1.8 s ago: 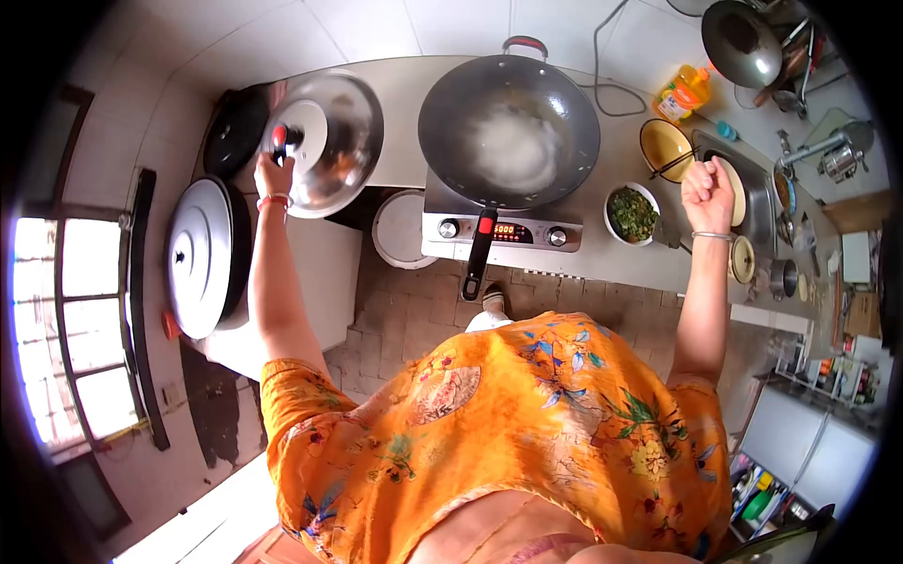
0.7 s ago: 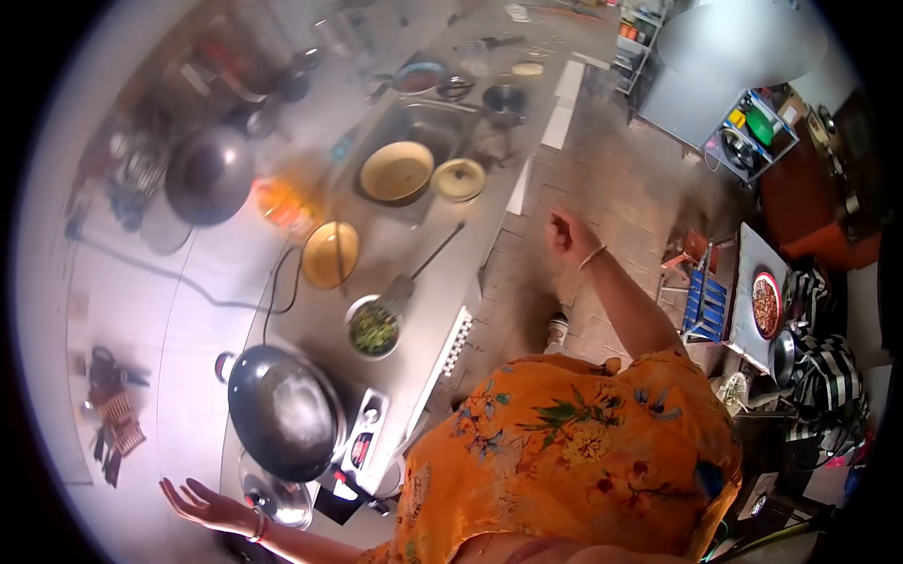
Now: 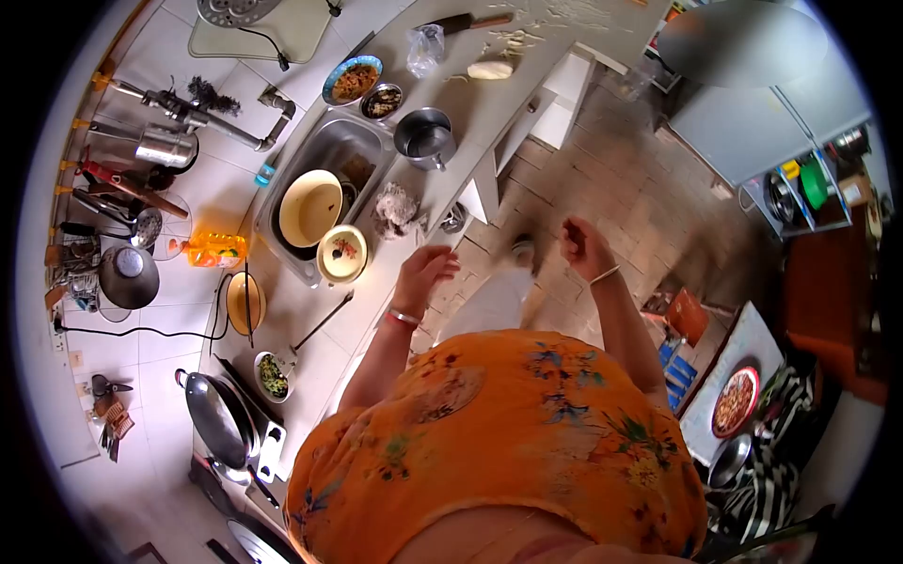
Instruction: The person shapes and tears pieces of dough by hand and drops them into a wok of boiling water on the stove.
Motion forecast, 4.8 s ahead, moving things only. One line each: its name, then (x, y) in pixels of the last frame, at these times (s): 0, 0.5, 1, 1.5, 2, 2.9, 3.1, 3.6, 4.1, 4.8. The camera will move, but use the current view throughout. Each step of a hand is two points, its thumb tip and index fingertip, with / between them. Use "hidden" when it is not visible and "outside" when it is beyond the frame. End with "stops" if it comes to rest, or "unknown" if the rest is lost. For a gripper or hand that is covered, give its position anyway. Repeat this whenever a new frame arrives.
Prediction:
bunch of dough strips: hidden (512, 57) (512, 57) (512, 57) (516, 59) (514, 65) (510, 61) (502, 45) (489, 41) (388, 302)
left hand: (442, 256)/(449, 250) (457, 80)/(452, 81) (455, 82)/(450, 91) (523, 33)/(523, 32) (529, 38)/(539, 33) (509, 54)/(503, 58) (509, 33)/(506, 32) (510, 1)/outside (493, 5)/(495, 5) (407, 303)/(381, 310)
right hand: (574, 217)/(568, 225) (574, 71)/(575, 78) (538, 37)/(540, 34) (535, 2)/(530, 3) (534, 20)/(532, 24) (531, 18)/(530, 21) (530, 22)/(527, 24) (522, 11)/(511, 9) outside/(505, 7) (401, 289)/(398, 291)

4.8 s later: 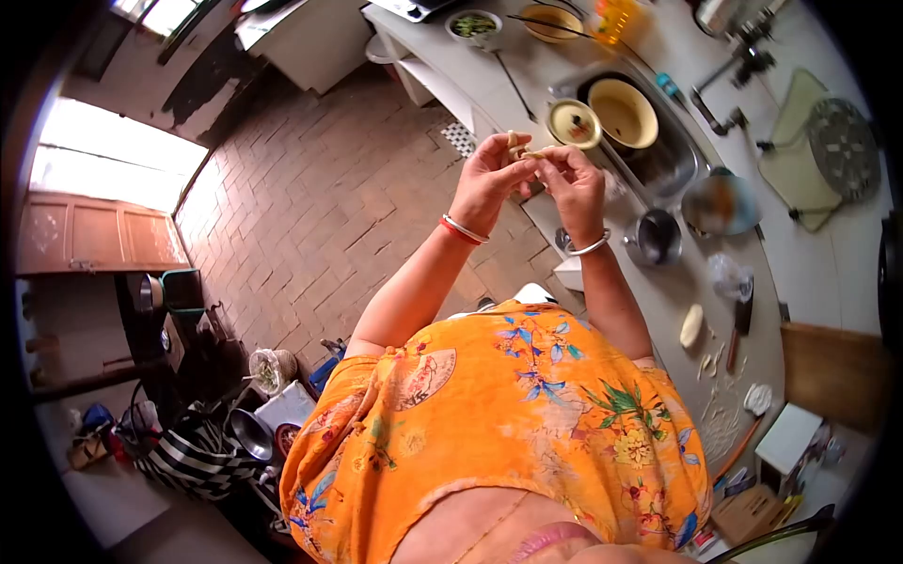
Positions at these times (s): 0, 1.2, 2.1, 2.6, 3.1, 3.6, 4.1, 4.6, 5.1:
bunch of dough strips: (525, 149) outside outside outside outside outside outside outside outside
left hand: (529, 162)/(528, 138) outside outside outside outside outside outside outside outside
right hand: (542, 161)/(540, 158) outside outside outside outside outside outside outside outside

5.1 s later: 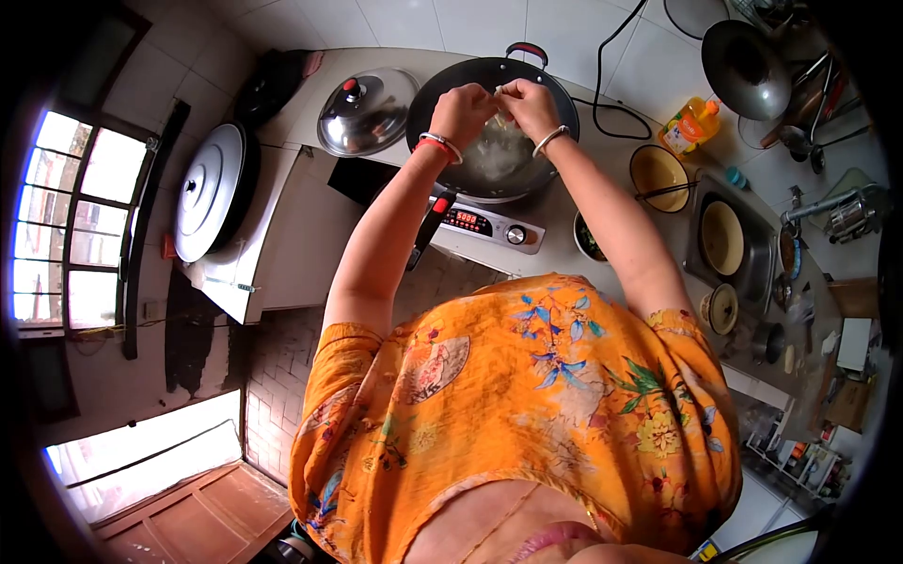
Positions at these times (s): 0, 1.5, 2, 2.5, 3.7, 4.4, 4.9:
bunch of dough strips: (499, 96) (493, 121) hidden hidden (498, 115) (453, 118) (481, 103)
left hand: (493, 106)/(484, 103) (464, 114)/(462, 116) (462, 98)/(464, 101) (462, 89)/(464, 94) (490, 123)/(487, 125) (436, 103)/(460, 97) (449, 127)/(460, 119)
right hand: (495, 96)/(499, 98) (506, 97)/(503, 99) (485, 116)/(473, 114) (477, 128)/(478, 126) (516, 113)/(515, 112) (487, 97)/(484, 90) (493, 92)/(492, 100)

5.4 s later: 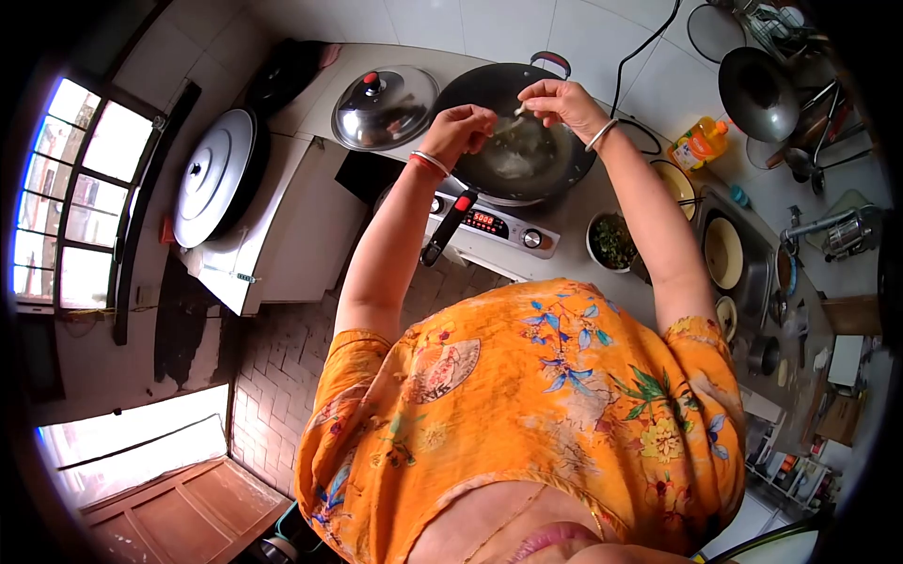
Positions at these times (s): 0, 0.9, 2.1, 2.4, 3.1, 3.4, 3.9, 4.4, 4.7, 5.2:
bunch of dough strips: (514, 117) (504, 119) (508, 116) (490, 136) (497, 126) (508, 133) (493, 129) (497, 139) (503, 130) (514, 124)
left hand: (488, 114)/(496, 115) (455, 116)/(455, 106) (496, 131)/(496, 132) (483, 127)/(486, 126) (480, 104)/(485, 99) (489, 124)/(501, 133) (494, 121)/(498, 121) (477, 113)/(482, 113) (469, 108)/(473, 111) (477, 114)/(478, 109)
right hand: (529, 103)/(522, 99) (515, 118)/(515, 120) (521, 103)/(523, 107) (523, 121)/(513, 111) (497, 134)/(496, 139) (518, 127)/(511, 131) (513, 137)/(505, 141) (510, 151)/(507, 161) (530, 140)/(526, 151) (550, 122)/(545, 119)

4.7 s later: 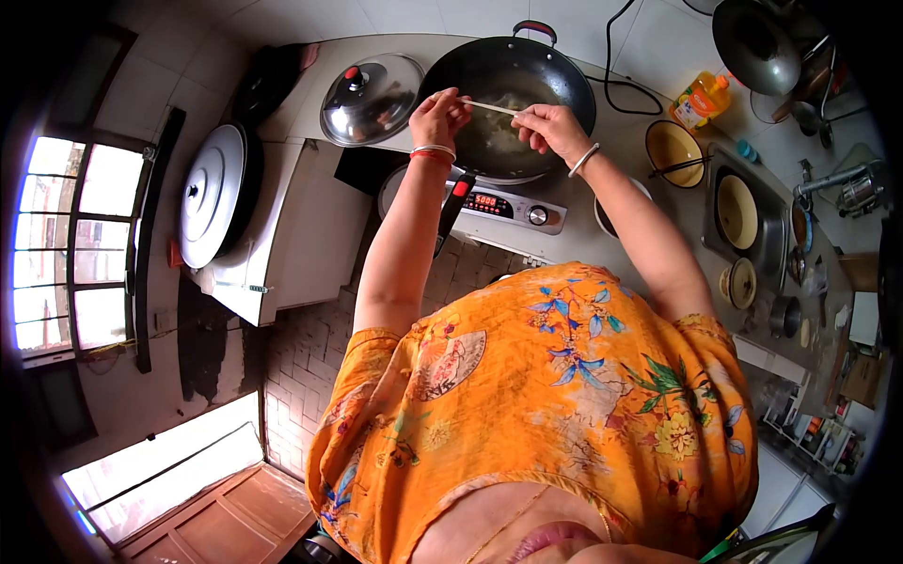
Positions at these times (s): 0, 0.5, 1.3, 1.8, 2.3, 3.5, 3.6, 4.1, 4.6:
bunch of dough strips: (491, 107) (502, 99) (512, 130) stops
pale dough strip: hidden hidden hidden hidden hidden (811, 335) (819, 336) (822, 361) (825, 362)
left hand: (451, 91)/(456, 92) (461, 94)/(461, 90) (464, 105)/(469, 97) (556, 212)/(564, 202) (758, 395)/(759, 390) (814, 370)/(814, 369) (819, 367)/(818, 366) (821, 360)/(820, 360) (825, 367)/(825, 362)
right hand: (519, 115)/(517, 127) (539, 93)/(534, 91) (510, 76)/(508, 81) (657, 237)/(647, 245) (726, 450)/(726, 445) (814, 333)/(813, 333) (821, 336)/(818, 336) (824, 366)/(822, 365) (827, 365)/(823, 365)

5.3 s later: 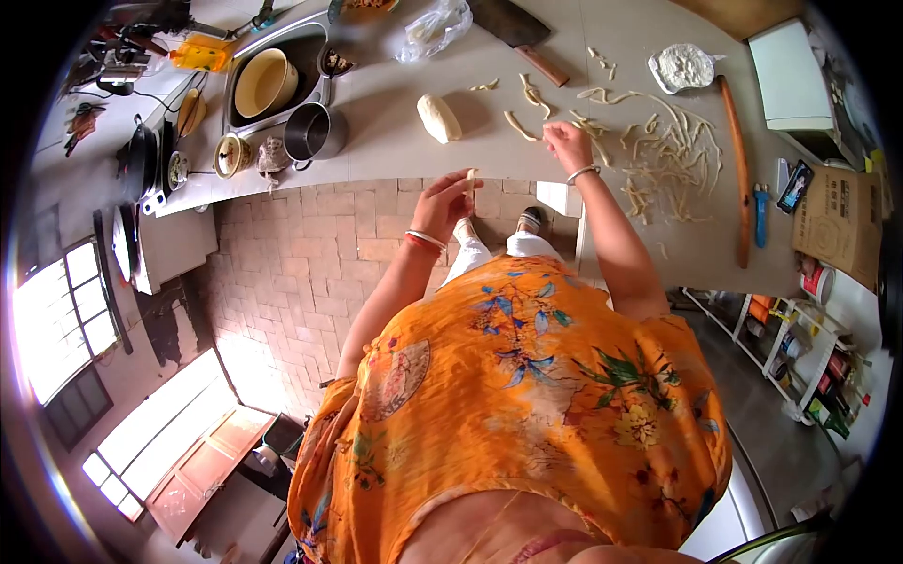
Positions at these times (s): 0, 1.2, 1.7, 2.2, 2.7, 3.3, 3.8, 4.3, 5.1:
pale dough strip: (471, 182) (379, 194) (223, 286) (171, 273) (114, 210) (125, 173) hidden hidden hidden
left hand: (465, 181)/(473, 173) (378, 204)/(375, 179) (228, 294)/(212, 276) (172, 280)/(168, 272) (126, 243)/(129, 234) (146, 241)/(147, 238) (147, 238)/(148, 234) (147, 226)/(149, 221) (259, 214)/(269, 210)
right hand: (545, 129)/(543, 130) (411, 144)/(406, 143) (224, 283)/(225, 273) (167, 269)/(167, 263) (110, 207)/(109, 207) (124, 174)/(121, 170) (120, 176)/(120, 173) (149, 218)/(152, 219) (356, 279)/(354, 271)

